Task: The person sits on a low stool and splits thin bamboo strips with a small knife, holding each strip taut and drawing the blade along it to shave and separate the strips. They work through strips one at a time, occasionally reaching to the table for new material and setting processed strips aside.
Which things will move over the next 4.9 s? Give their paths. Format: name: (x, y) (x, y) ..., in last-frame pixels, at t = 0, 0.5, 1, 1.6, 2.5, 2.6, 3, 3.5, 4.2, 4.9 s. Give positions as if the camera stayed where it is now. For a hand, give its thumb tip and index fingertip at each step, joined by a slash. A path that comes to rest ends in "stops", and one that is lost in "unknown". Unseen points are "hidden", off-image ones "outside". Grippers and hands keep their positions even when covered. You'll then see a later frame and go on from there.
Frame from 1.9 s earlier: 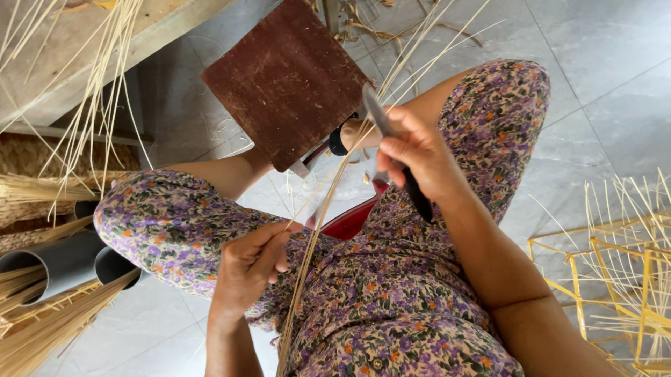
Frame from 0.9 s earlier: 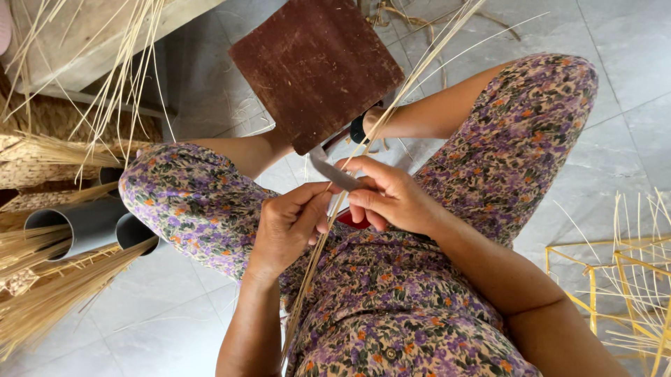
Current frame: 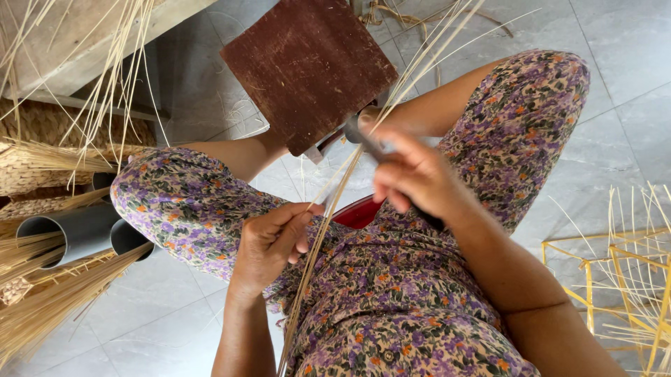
small black-handled knife: (392, 174) (442, 135) (479, 99) (473, 83) (390, 138) (388, 137) (383, 138) (384, 140) (384, 140) (383, 110)
thin bamboo strip: (362, 149) (374, 126) (395, 130) (394, 85) hidden hidden hidden hidden hidden hidden
thin bamboo strip: hidden hidden hidden hidden hidden hidden outside outside outside (338, 80)
left hand: (307, 216)/(318, 209) (302, 214)/(315, 208) (335, 195)/(345, 188) (360, 195)/(345, 168) outside outside outside outside outside (338, 79)/(341, 65)
right hand: (382, 170)/(368, 133) (429, 116)/(422, 83) (476, 64)/(478, 44) (474, 51)/(469, 36) (366, 119)/(358, 116) (364, 119)/(356, 115) (360, 120)/(352, 120) (359, 123)/(352, 125) (361, 123)/(351, 118) (372, 99)/(366, 67)

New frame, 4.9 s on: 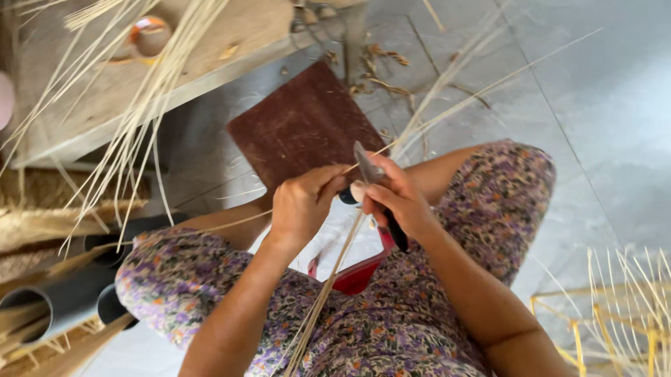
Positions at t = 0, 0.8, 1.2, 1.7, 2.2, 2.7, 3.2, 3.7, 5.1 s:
small black-handled knife: (381, 197) (449, 178) (379, 235) (436, 204) (376, 264) (370, 268) (414, 248) (380, 286) (391, 262)
thin bamboo strip: (341, 173) (336, 227) (324, 252) (295, 287) (321, 259) (328, 264) (320, 272) (323, 277) (320, 272)
left hand: (342, 177)/(344, 164) (284, 267)/(286, 264) (309, 267)/(308, 269) (262, 321)/(263, 321) (302, 285)/(300, 282) (315, 281)/(311, 278) (300, 298)/(299, 295) (310, 293)/(311, 288) (302, 302)/(302, 297)
right hand: (371, 189)/(365, 158) (447, 161)/(446, 135) (366, 223)/(356, 208) (429, 187)/(423, 162) (363, 259)/(348, 239) (358, 260)/(343, 236) (410, 240)/(394, 200) (364, 289)/(365, 227) (371, 261)/(362, 225)

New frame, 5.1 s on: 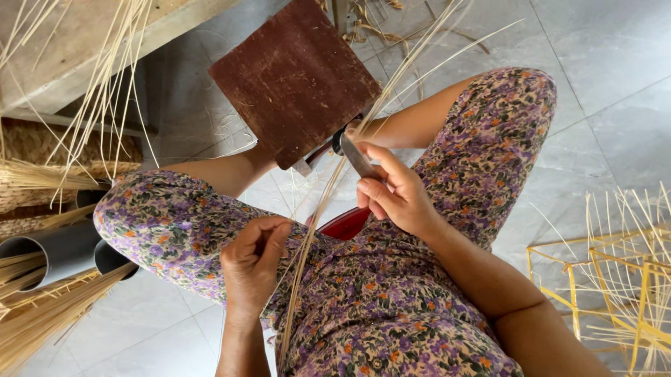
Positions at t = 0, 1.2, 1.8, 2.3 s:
small black-handled knife: (377, 183) (410, 159) (359, 200) (361, 179)
thin bamboo strip: (306, 197) (293, 215) hidden hidden
left hand: (288, 226)/(288, 222) (247, 291)/(255, 285) (250, 317)/(245, 306) (83, 36)/(90, 38)
right hand: (357, 183)/(347, 146) (407, 132)/(404, 115) (337, 191)/(327, 178) (341, 163)/(330, 150)

